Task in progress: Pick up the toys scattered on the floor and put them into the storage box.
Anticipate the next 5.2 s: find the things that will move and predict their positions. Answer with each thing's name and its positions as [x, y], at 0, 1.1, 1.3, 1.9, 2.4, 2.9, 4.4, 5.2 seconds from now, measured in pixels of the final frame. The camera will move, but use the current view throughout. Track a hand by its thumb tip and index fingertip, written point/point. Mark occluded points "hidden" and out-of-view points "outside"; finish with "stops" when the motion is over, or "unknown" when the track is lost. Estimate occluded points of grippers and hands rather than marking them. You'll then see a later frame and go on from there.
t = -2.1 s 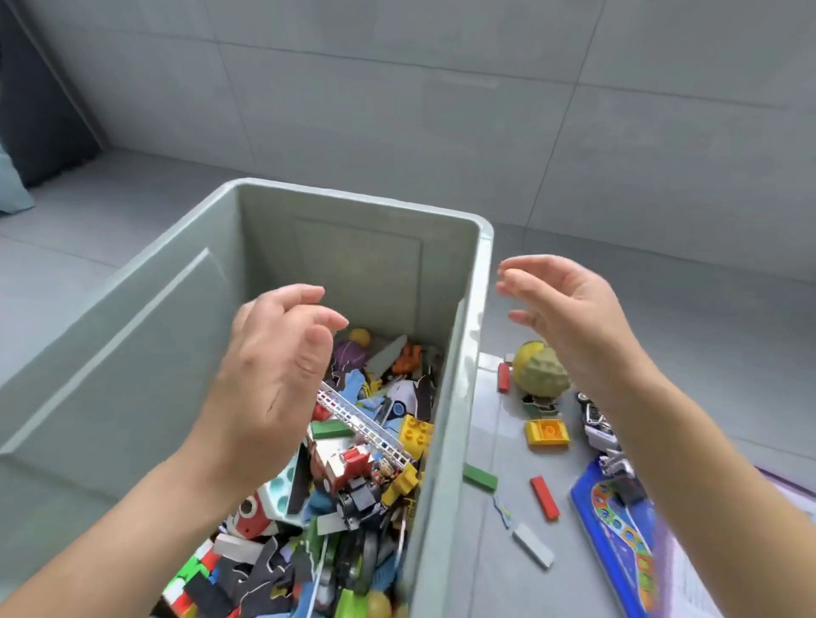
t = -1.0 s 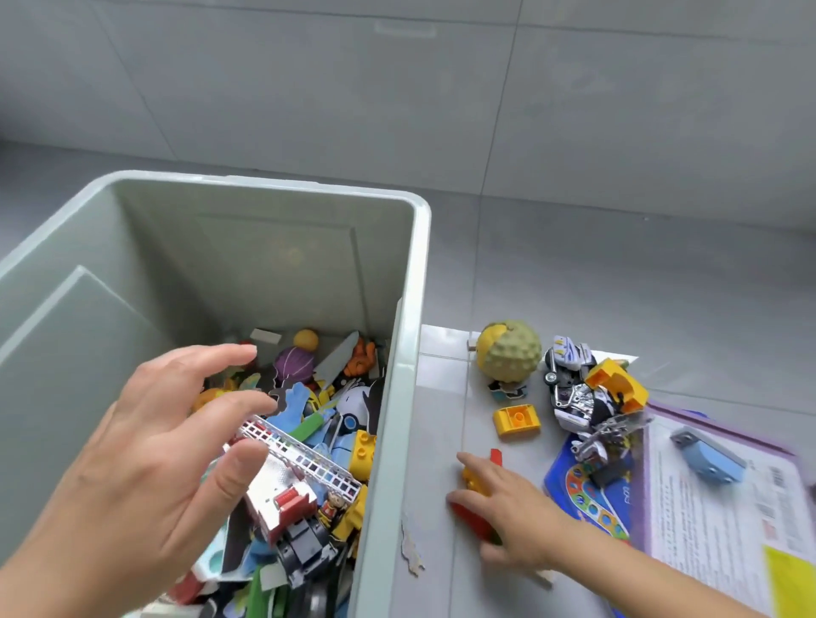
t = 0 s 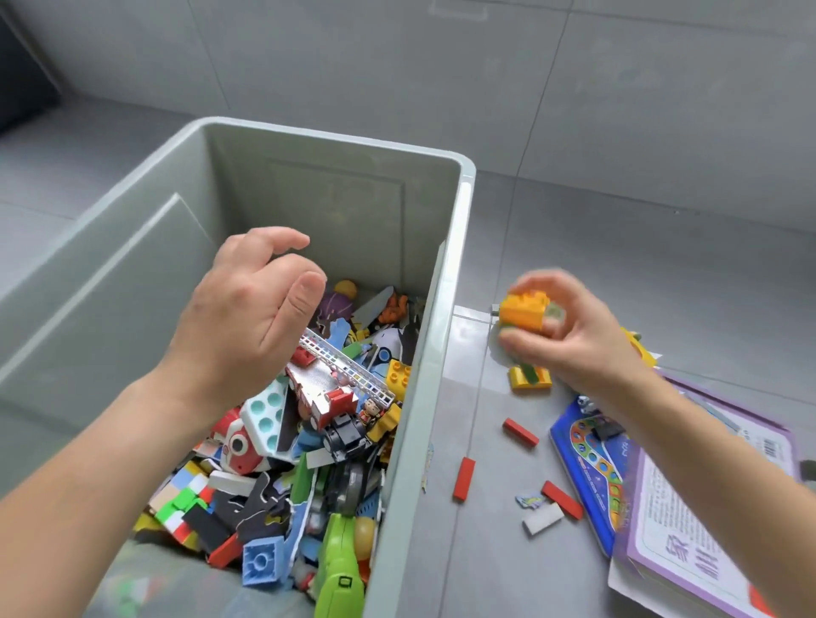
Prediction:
flat yellow-orange brick: [525, 311] [311, 372] stops
green domino: [551, 319] [241, 516] stops
red domino: [464, 478] [464, 478] [464, 478] [464, 478] [464, 478] hidden [388, 314] hidden
red domino: [520, 432] [520, 432] [520, 432] [520, 432] [520, 432] [520, 432] [520, 432] [535, 373]
red and white domino bunch: [553, 508] [553, 508] [553, 508] [553, 508] [553, 508] hidden [494, 276] hidden
left hand: [311, 265]/[322, 285] [267, 245]/[286, 252] [274, 249]/[293, 259] [278, 254]/[300, 270] unknown
right hand: [490, 347]/[506, 299] [539, 349]/[531, 347] [510, 342]/[500, 363] [415, 365]/[429, 369] unknown

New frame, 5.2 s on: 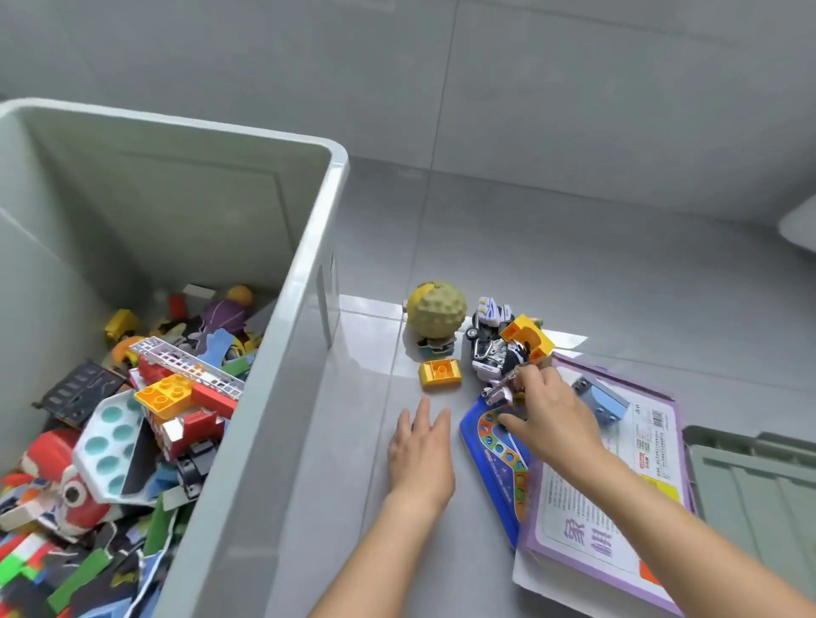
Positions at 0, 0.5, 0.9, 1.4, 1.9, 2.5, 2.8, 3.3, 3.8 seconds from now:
white and black toy motorcycle: [493, 347] [494, 347] [496, 347] [405, 216] [77, 464] [65, 423] [90, 366] stops
yellow toy digger piece: [528, 336] [528, 336] [528, 336] [499, 192] [259, 317] stops
light blue toy block with grey base: [602, 401] [602, 401] [602, 401] [602, 401] [602, 401] [602, 401] [602, 401] [601, 400] [284, 229]
red domino: [418, 372] [404, 298] outside hidden hidden hidden hidden hidden hidden
left hand: [434, 446]/[441, 403] [398, 319]/[413, 305] [92, 369]/outside [135, 390]/[36, 235] outside outside outside [314, 416]/[290, 354] [150, 396]/[180, 361]
right hand: [499, 415]/[517, 384] [502, 396]/[517, 360] [501, 404]/[519, 368] [437, 347]/[466, 266] [135, 440]/[62, 402] [89, 456]/[96, 372] [136, 340]/[130, 272] [598, 415]/[636, 364] [295, 281]/[296, 220]

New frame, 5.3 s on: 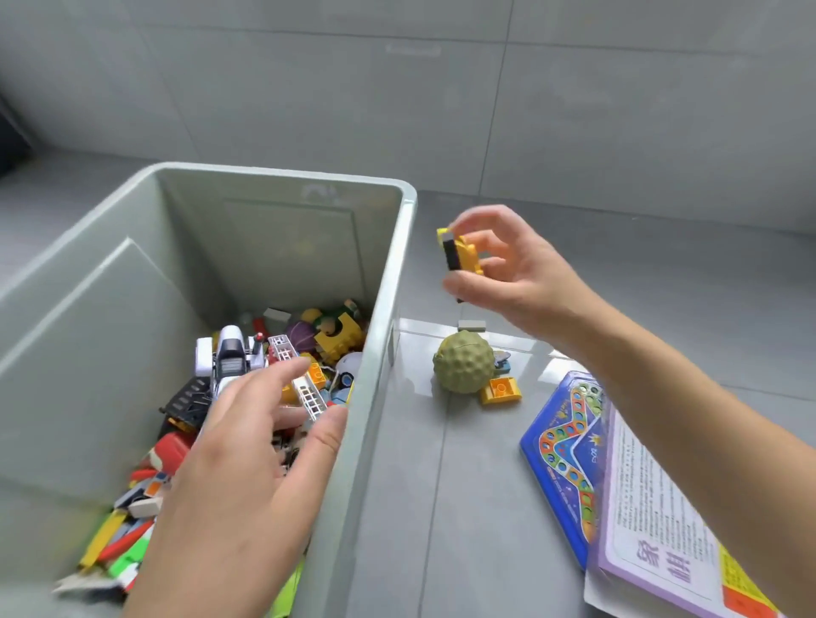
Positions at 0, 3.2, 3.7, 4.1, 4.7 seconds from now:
white and black toy motorcycle: [227, 361] [227, 361] [227, 361] [227, 361] [203, 371]
yellow square brick: [500, 391] [490, 391] [485, 333] [275, 380] [313, 429]
left hand: [360, 403]/[337, 362] [384, 460]/[389, 366] [293, 554]/[319, 423] [117, 337]/[105, 313] [186, 384]/[199, 362]
right hand: [440, 286]/[447, 241] [488, 397]/[477, 373] [469, 354]/[471, 342] [221, 411]/[233, 316] [244, 364]/[225, 344]

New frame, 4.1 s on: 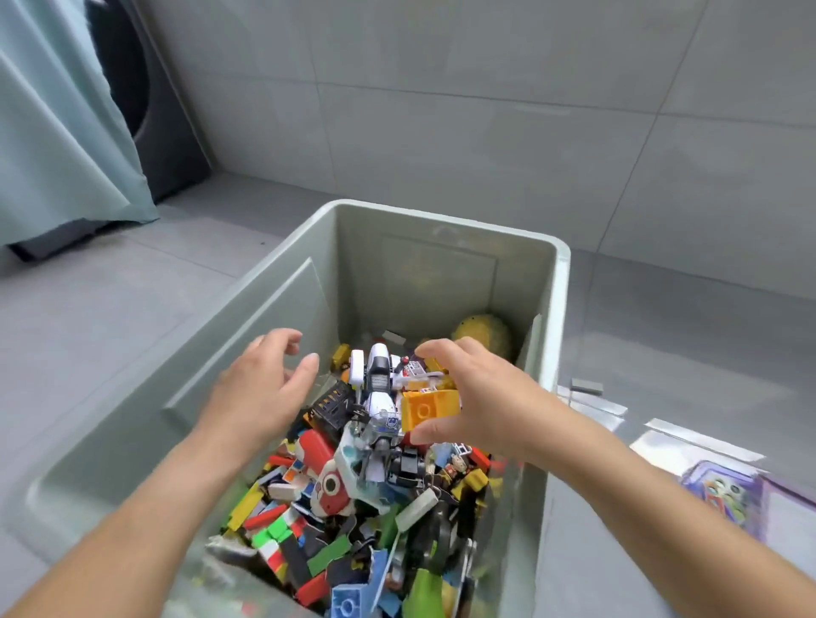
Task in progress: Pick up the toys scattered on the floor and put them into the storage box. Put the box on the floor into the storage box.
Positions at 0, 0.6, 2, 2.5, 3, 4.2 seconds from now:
purple cardboard game box: [791, 522] [791, 522] [791, 522] [791, 522] outside hidden
white and black toy motorcycle: [379, 408] [368, 388] [391, 386] stops
yellow square brick: [430, 409] [436, 460] stops
blue domino: [609, 512] [609, 512] [604, 399] [464, 390] hidden hidden
left hand: [318, 347]/[305, 324] [352, 396]/[358, 377] [354, 409]/[359, 383] unknown
right hand: [402, 431]/[411, 346] [413, 391]/[392, 368] [593, 400]/[602, 403] [567, 328]/[570, 302] outside unknown

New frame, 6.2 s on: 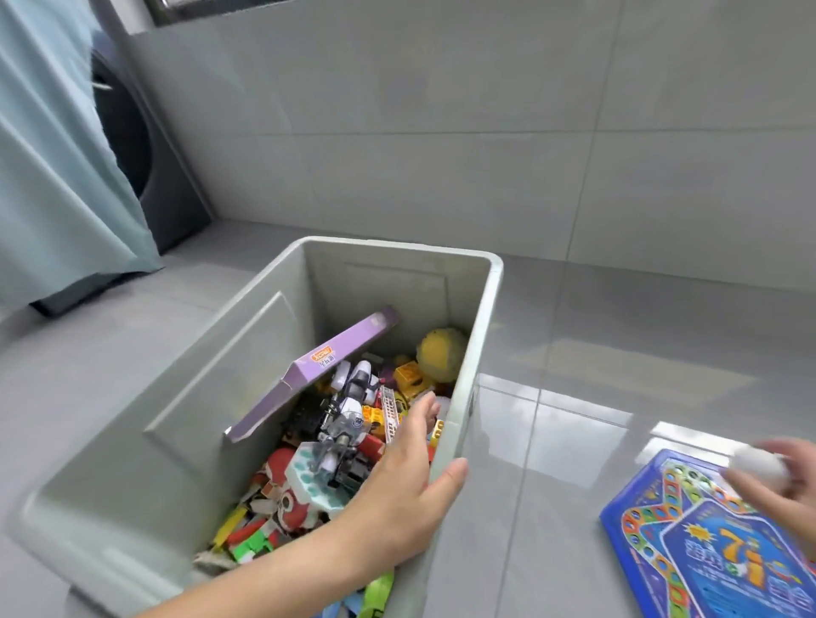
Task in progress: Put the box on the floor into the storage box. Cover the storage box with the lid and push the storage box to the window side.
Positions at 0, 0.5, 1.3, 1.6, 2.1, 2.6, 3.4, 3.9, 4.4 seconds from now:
blue hexagonal board game: [720, 548] [720, 548] [746, 588] [712, 585] [569, 389] [309, 411] hidden hidden [364, 387]
small white ball: [760, 469] [303, 581] hidden hidden hidden hidden hidden hidden hidden
left hand: [464, 454]/[435, 384] [344, 423]/[326, 362] [679, 597]/[666, 600] [668, 584]/[645, 588] [507, 324]/[489, 332] [221, 400]/[230, 403] unknown
right hand: [666, 470]/[683, 434] [502, 423]/[514, 360] [796, 574]/outside [815, 563]/outside [690, 418]/[677, 430] [414, 451]/[421, 403] unknown

